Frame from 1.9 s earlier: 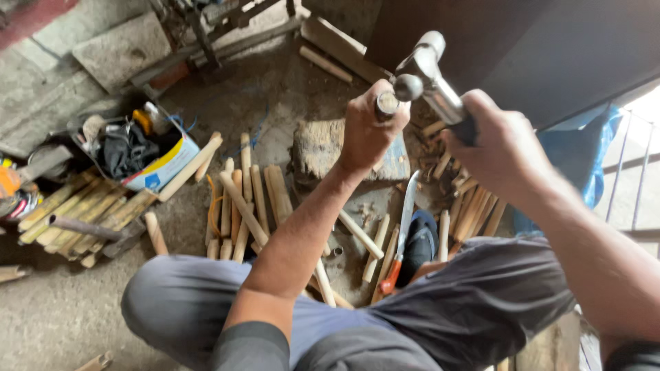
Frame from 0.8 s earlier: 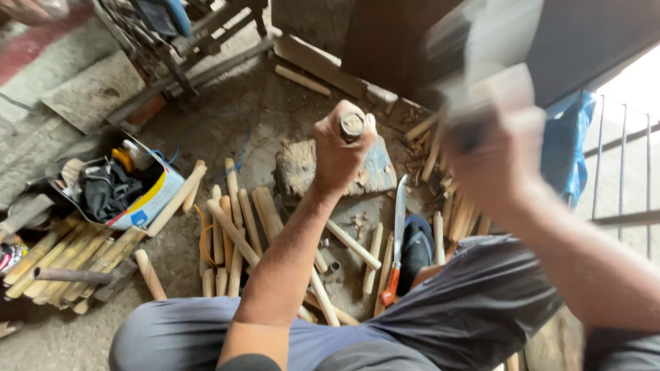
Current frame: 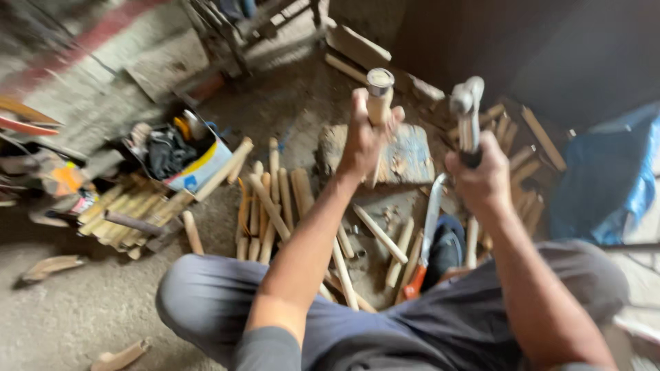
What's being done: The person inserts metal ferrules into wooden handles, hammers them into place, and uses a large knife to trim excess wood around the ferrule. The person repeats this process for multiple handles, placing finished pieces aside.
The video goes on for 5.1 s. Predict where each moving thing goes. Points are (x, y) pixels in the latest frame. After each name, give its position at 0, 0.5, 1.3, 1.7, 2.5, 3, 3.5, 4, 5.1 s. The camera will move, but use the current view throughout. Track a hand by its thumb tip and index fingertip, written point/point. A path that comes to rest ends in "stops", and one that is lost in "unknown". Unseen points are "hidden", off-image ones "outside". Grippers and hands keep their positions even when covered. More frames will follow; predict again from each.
ball-peen hammer with black grip: (468, 129) (428, 148) (384, 169) (490, 126) (600, 45) (424, 145) (364, 171) (359, 176) (359, 176)
wooden handle with fitted ferrule: (377, 118) (375, 174) (367, 174) (384, 126) (397, 116) (359, 142) (348, 190) (331, 175) hidden
left hand: (405, 108)/(384, 94) (379, 153)/(381, 141) (370, 151)/(373, 128) (408, 119)/(398, 118) (416, 111)/(405, 114) (382, 141)/(368, 135) (334, 177)/(352, 174) (322, 173)/(335, 167) (278, 235)/(276, 235)
right hand: (452, 155)/(462, 145) (378, 176)/(387, 160) (380, 190)/(384, 175) (459, 159)/(471, 150) (532, 85)/(555, 67) (414, 167)/(425, 162) (368, 199)/(374, 177) (347, 245)/(346, 228) (377, 261)/(373, 253)

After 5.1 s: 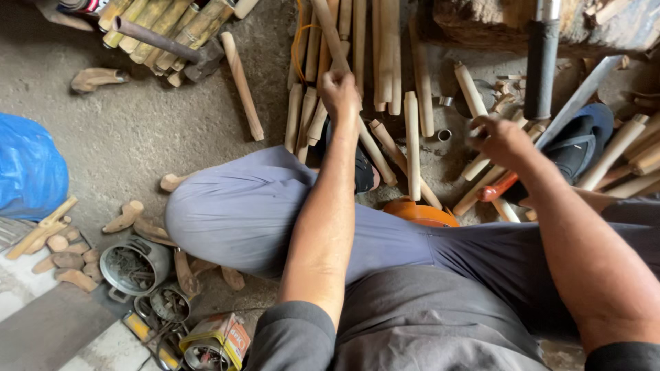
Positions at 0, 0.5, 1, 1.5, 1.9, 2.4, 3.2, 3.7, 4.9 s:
long tan wooden handle: (332, 39) (330, 43) (368, 44) stops
orange-brown wooden handle: (328, 43) (328, 43) (328, 43) (334, 23) (334, 18) outside outside (390, 65) (413, 56)
light wooden handle: (312, 43) (312, 43) (312, 43) (312, 43) (312, 43) (312, 43) (312, 43) (312, 43) outside
metal ferrule ring: (477, 133) (457, 136) (461, 132) (465, 131) (456, 126) (431, 120) (419, 115) hidden hidden
left hand: (352, 75)/(348, 74) (359, 85)/(336, 76) (382, 93)/(365, 72) (341, 66)/(330, 71) (329, 18)/(339, 19) outside (404, 11)/outside (302, 74)/(284, 63) (335, 17)/outside
right hand: (471, 143)/(469, 129) (450, 142)/(451, 126) (451, 135)/(451, 118) (455, 137)/(456, 127) (449, 132)/(447, 112) (424, 127)/(423, 120) (419, 98)/(409, 74) (414, 136)/(414, 126) (417, 133)/(415, 118)

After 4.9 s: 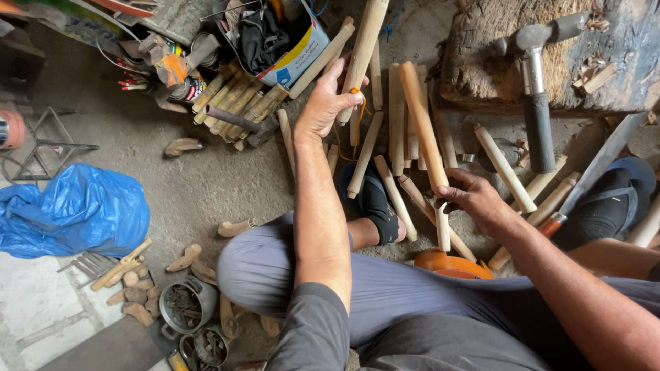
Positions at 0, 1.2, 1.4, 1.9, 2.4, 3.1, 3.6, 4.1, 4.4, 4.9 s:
orange-brown wooden handle: (424, 129) (423, 164) (419, 173) (444, 161) (444, 156) (438, 131) (419, 141) (423, 152) (423, 137) (395, 160)
light wooden handle: (364, 46) (326, 99) stops
wooden handle with stepped tip: hidden hidden (369, 124) (374, 142) (385, 83) (389, 76) (383, 77) (375, 65) (369, 58) (482, 118)
left hand: (362, 98)/(357, 55) (346, 122)/(335, 118) (358, 113)/(350, 111) (405, 119)/(394, 104) (376, 65)/(389, 65) (368, 29)/(383, 20) (361, 31)/(376, 24) (365, 28)/(347, 13) (356, 32)/(356, 36) (469, 144)/(468, 133)
right hand: (440, 188)/(440, 174) (442, 210)/(443, 201) (439, 212)/(441, 203) (446, 221)/(446, 212) (444, 217)/(445, 204) (436, 204)/(430, 179) (433, 205)/(435, 191) (427, 193)/(429, 169) (429, 177)/(440, 138) (550, 124)/(569, 75)

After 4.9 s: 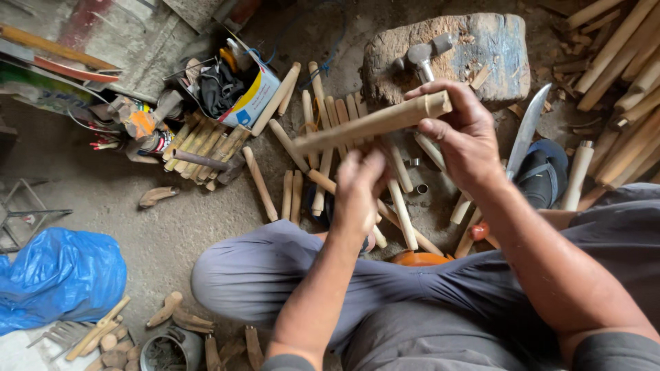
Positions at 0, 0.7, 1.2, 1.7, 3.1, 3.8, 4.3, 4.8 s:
wooden handle with stepped tip: (373, 124) (362, 148) (376, 141) (375, 173) (374, 187) (404, 191) (404, 173) (402, 195)
metal ferrule ring: (422, 189) (422, 189) (425, 153) (465, 149) (449, 166) (441, 182) (472, 151) (431, 188)
left hand: (378, 147)/(380, 139) (369, 132)/(369, 105) (405, 144)/(389, 98) (431, 184)/(437, 128) (422, 181)/(423, 161) (430, 208)/(433, 186) (421, 174)/(410, 163) (395, 165)/(389, 169)
right hand: (419, 119)/(425, 81) (427, 194)/(425, 171) (426, 180)/(426, 162) (465, 165)/(464, 133) (445, 175)/(450, 152) (437, 195)/(433, 170) (468, 154)/(471, 143) (422, 195)/(428, 188)

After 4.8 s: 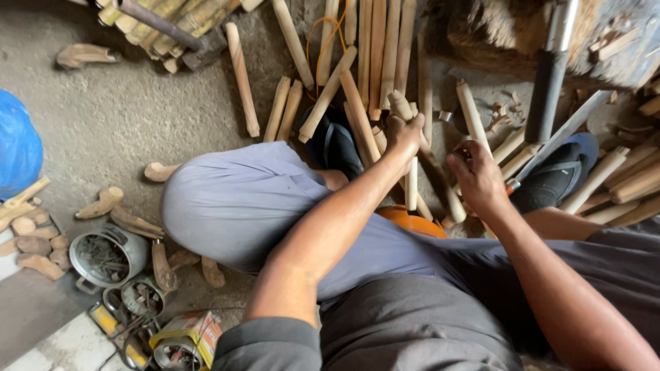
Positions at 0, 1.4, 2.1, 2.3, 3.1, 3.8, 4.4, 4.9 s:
wooden handle with stepped tip: (423, 153) (485, 140) stops
whitish wooden handle: (411, 170) (412, 48) (472, 99) (458, 122) (442, 123) (425, 153) stops
cream wooden handle with ridged collar: (383, 178) (383, 178) (383, 178) (383, 178) hidden hidden (379, 162) (398, 88)
metal ferrule ring: (463, 156) (461, 134) (589, 107) (580, 123) (562, 118) (432, 143) (433, 141) (477, 116)
left hand: (423, 114)/(408, 115) (432, 57)/(420, 53) (517, 119)/(523, 67) (519, 151)/(532, 96) (484, 142)/(500, 91) (383, 154)/(363, 152) (386, 144)/(373, 138) (421, 97)/(396, 81)
right hand: (449, 161)/(456, 154) (457, 130)/(467, 130) (568, 131)/(607, 90) (557, 142)/(598, 103) (555, 146)/(580, 120) (426, 150)/(433, 133) (426, 145)/(432, 119) (461, 130)/(477, 105)

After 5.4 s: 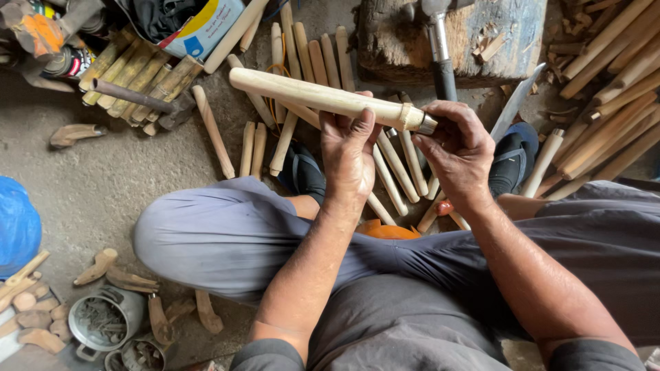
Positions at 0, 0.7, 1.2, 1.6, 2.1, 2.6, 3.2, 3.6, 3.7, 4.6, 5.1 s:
cream wooden handle with ridged collar: (328, 99) (335, 101) (390, 150) (383, 148) (378, 149) (397, 154) (423, 154) (422, 170) (417, 168) (421, 162) (427, 148)
metal ferrule ring: (426, 125) (466, 122) (495, 140) (508, 144) (514, 165) (515, 153) (516, 144) (530, 155) (535, 149) (562, 138) (533, 144)
left hand: (367, 113)/(347, 93) (397, 132)/(384, 100) (438, 170)/(461, 117) (451, 170)/(467, 119) (447, 167)/(470, 130) (461, 183)/(477, 129) (469, 180)/(492, 129) (482, 191)/(505, 147) (490, 176)/(510, 115) (481, 157)/(494, 114) (476, 174)/(491, 114)
right hand: (416, 139)/(432, 110) (443, 137)/(458, 104) (474, 149)/(491, 107) (498, 158)/(510, 118) (488, 174)/(511, 139) (501, 175)/(529, 118) (502, 186)/(518, 118) (525, 172)/(536, 121) (531, 168)/(540, 120) (526, 166)/(563, 111) (524, 167)/(555, 123)

